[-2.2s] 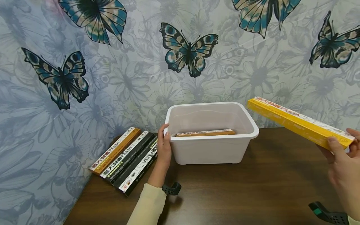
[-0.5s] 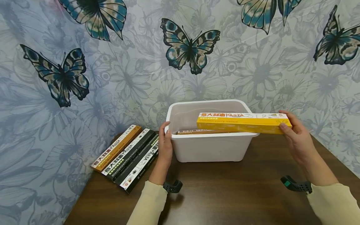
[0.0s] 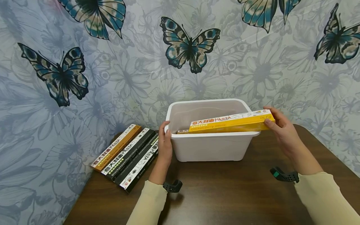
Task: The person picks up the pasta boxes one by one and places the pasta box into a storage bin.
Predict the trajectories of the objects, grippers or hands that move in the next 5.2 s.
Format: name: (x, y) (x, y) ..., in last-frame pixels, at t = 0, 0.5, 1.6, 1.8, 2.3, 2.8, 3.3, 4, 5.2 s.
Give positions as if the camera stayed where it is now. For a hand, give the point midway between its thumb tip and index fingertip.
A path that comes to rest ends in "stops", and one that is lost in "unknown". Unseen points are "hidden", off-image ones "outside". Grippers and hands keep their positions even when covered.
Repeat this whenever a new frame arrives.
yellow pasta box: (232, 123) (223, 128) (206, 131) stops
left hand: (169, 125) (169, 125) (169, 125) (169, 125) (169, 126) (169, 126) (169, 126) (156, 138) (129, 164)
right hand: (266, 114) (249, 115) (247, 120) (248, 120) (251, 120) (253, 123) stops

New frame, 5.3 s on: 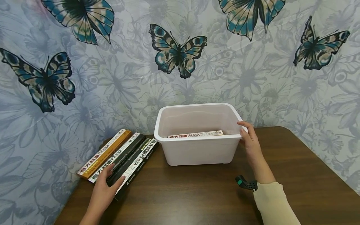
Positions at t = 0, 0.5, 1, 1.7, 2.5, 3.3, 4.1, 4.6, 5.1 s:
black pasta box: (133, 166) (134, 165) (134, 165) (133, 164) (130, 163) (133, 161) (126, 151) (126, 136) (131, 127)
left hand: (117, 170) (119, 178) (118, 183) (117, 181) (111, 175) (112, 175) (104, 162) (100, 150) (103, 142)

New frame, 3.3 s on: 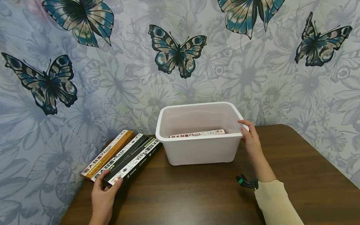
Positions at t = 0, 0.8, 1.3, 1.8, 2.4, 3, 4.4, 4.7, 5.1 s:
black pasta box: (134, 161) (128, 151) (126, 137) (131, 128) (146, 122) (159, 118) (178, 124) (182, 124) (187, 124)
left hand: (114, 175) (107, 162) (102, 150) (105, 142) (117, 130) (128, 118) (159, 113) (160, 113) (164, 113)

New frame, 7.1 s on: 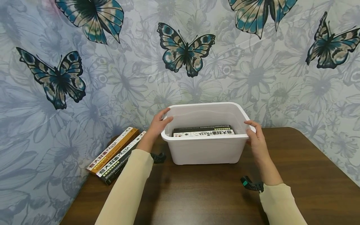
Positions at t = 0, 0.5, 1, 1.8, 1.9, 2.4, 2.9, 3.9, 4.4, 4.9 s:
left hand: (170, 112) (166, 113) (163, 121) (152, 139) (149, 142) (133, 149) (120, 156) (108, 164) (110, 171) (110, 172)

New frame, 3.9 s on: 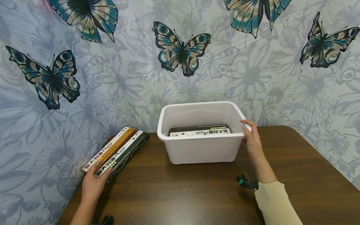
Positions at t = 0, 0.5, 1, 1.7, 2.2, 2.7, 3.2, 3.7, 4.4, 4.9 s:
black pasta box: (123, 156) (123, 156) (123, 156) (121, 156) (120, 155) (119, 155) (118, 152) (117, 145) (123, 133) (139, 128)
left hand: (104, 165) (106, 172) (106, 173) (103, 168) (99, 168) (98, 168) (97, 166) (95, 160) (99, 149) (110, 142)

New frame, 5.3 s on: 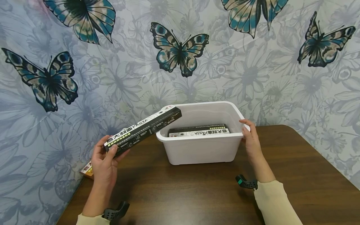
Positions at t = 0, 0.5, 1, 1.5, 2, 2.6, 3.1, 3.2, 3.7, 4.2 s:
black pasta box: (144, 130) (151, 128) (161, 128) (171, 128) (176, 128) (183, 129) (190, 128) (192, 128) (201, 133) (201, 133)
left hand: (111, 141) (114, 135) (123, 129) (136, 123) (143, 119) (156, 121) (165, 122) (166, 123) stops

